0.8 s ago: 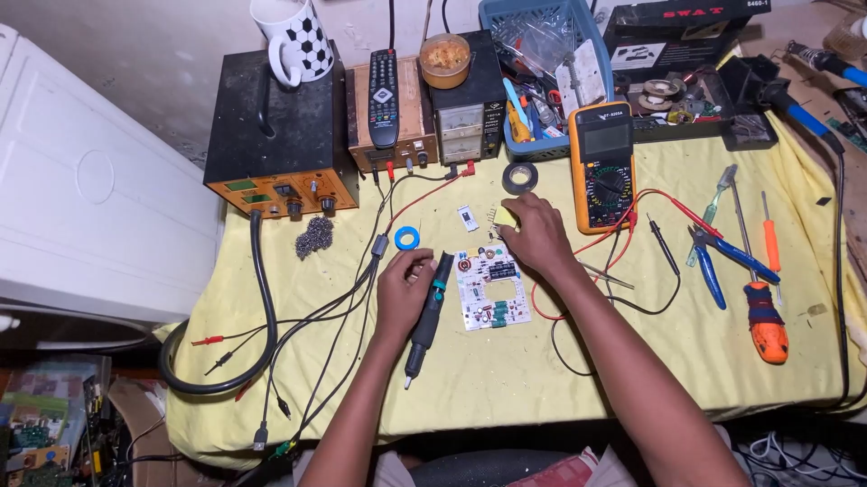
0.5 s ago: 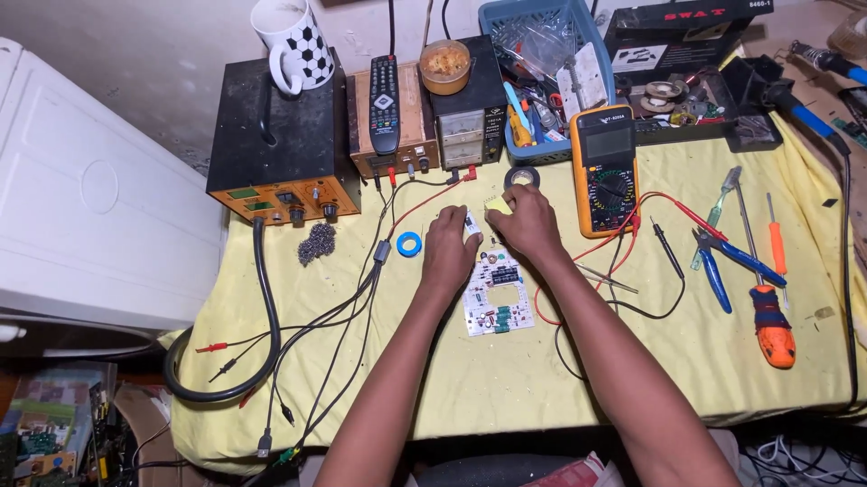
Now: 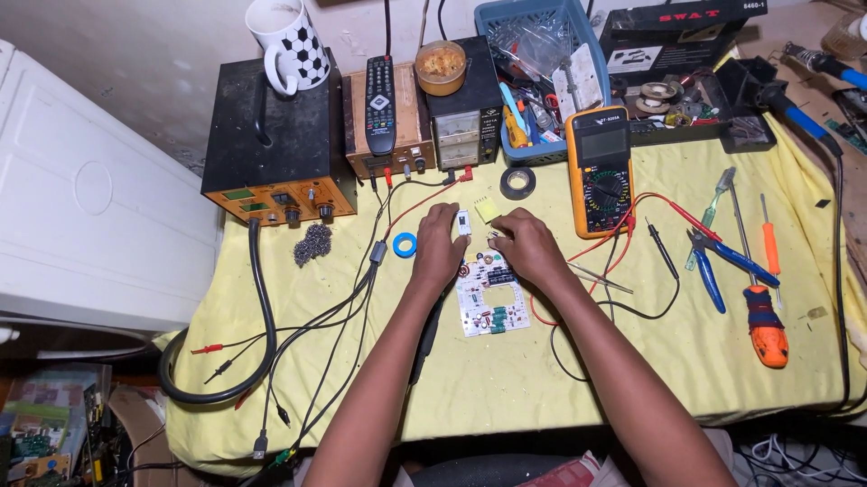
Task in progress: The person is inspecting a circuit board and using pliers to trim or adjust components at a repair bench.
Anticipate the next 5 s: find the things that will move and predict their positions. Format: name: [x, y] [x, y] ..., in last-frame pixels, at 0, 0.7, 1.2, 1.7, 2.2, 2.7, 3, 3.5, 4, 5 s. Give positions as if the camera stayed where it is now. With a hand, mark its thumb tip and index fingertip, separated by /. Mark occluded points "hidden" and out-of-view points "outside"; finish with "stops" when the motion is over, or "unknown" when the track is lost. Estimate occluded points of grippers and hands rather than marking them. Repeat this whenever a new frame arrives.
blue tape roll: [405, 245] [405, 245] [405, 245] [407, 243] [502, 231] [582, 270] [648, 230] [659, 233] [671, 236] [671, 236]
black electrical tape roll: [518, 183] [518, 183] [518, 183] [513, 191] [516, 226] [598, 263] [668, 225] [670, 218] stops
black and teal desoldering pump: [425, 338] [425, 338] [425, 338] [425, 338] [425, 338] [425, 338] [425, 338] [430, 317] [373, 298] [382, 314]
left hand: [465, 238]/[458, 207] [487, 250]/[481, 242] [457, 260]/[458, 251] [412, 260]/[408, 250] [507, 241]/[502, 236] [582, 318]/[580, 270] [550, 314]/[555, 289] [439, 321]/[417, 294] [382, 306]/[362, 280] [483, 257]/[483, 252]
right hand: [499, 240]/[494, 227] [501, 244]/[496, 236] [521, 231]/[515, 220] [516, 211]/[518, 198] [521, 215]/[519, 225] [583, 268]/[597, 259] [654, 238]/[675, 225] [654, 229]/[671, 222] [603, 241]/[595, 233] [499, 245]/[499, 236]

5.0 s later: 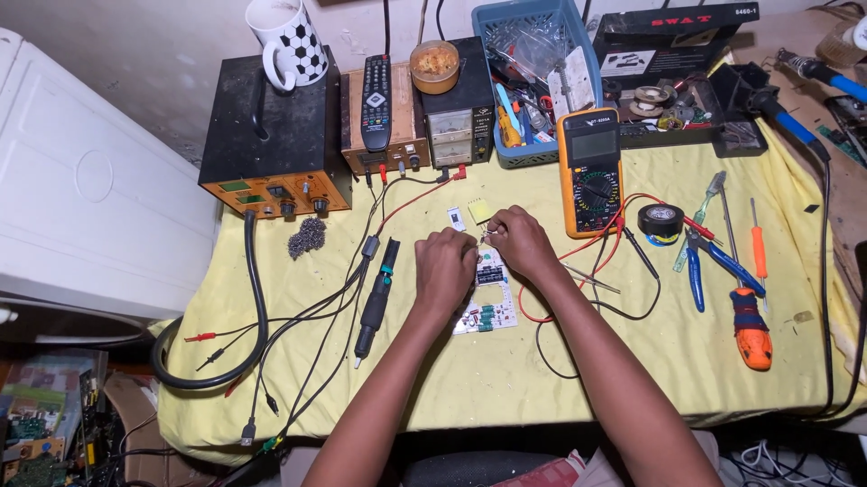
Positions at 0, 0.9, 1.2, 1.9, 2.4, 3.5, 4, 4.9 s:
left hand: [474, 253]/[475, 248] [428, 236]/[431, 239] [433, 231]/[433, 238] [416, 277]/[418, 268] [375, 327]/[378, 316] [394, 347]/[399, 340] [400, 352]/[408, 345] [406, 358]/[413, 349]
right hand: [491, 241]/[491, 233] [498, 230]/[495, 226] [496, 228]/[496, 224] [501, 225]/[497, 220] stops

